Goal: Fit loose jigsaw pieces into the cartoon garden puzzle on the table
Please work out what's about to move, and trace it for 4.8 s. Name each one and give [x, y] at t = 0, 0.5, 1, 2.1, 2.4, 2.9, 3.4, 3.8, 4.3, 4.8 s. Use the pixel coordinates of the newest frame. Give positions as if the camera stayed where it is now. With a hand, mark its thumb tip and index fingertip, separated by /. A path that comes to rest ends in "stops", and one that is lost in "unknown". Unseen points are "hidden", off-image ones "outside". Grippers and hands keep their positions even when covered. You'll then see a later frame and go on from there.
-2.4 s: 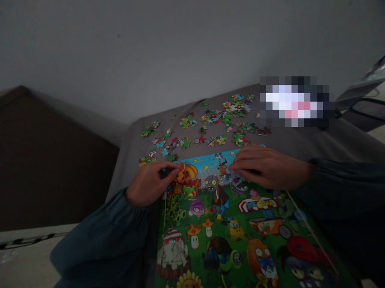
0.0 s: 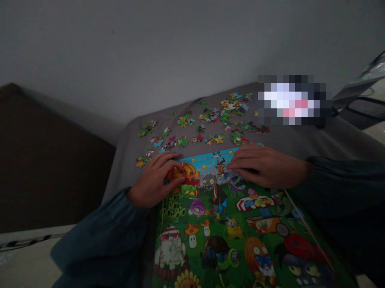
left hand: [184, 177]/[181, 171] [181, 175]/[179, 162] [192, 188]/[198, 172] [188, 182]/[185, 172] [185, 181]/[184, 170] [183, 171]/[182, 160] [184, 172]/[181, 158] [185, 229]/[196, 173] [179, 221]/[190, 173] [163, 149]/[162, 141]

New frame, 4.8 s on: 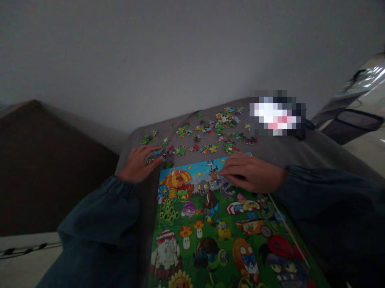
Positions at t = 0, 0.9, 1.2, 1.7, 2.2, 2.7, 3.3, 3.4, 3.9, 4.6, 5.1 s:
small bunch of colorful jigsaw pieces: hidden hidden hidden hidden hidden [221, 113] [213, 96] [210, 94] [169, 143] [168, 162] [175, 164]
left hand: [163, 157]/[163, 150] [217, 124]/[209, 129] unknown
right hand: [226, 176]/[218, 177] [222, 168]/[215, 170] [238, 155]/[234, 163] [242, 154]/[233, 156] [240, 154]/[230, 156] [233, 156]/[225, 157] [228, 160]/[220, 159] [228, 160]/[220, 159] [239, 166]/[229, 169] [237, 169]/[228, 172] [221, 156]/[215, 150]

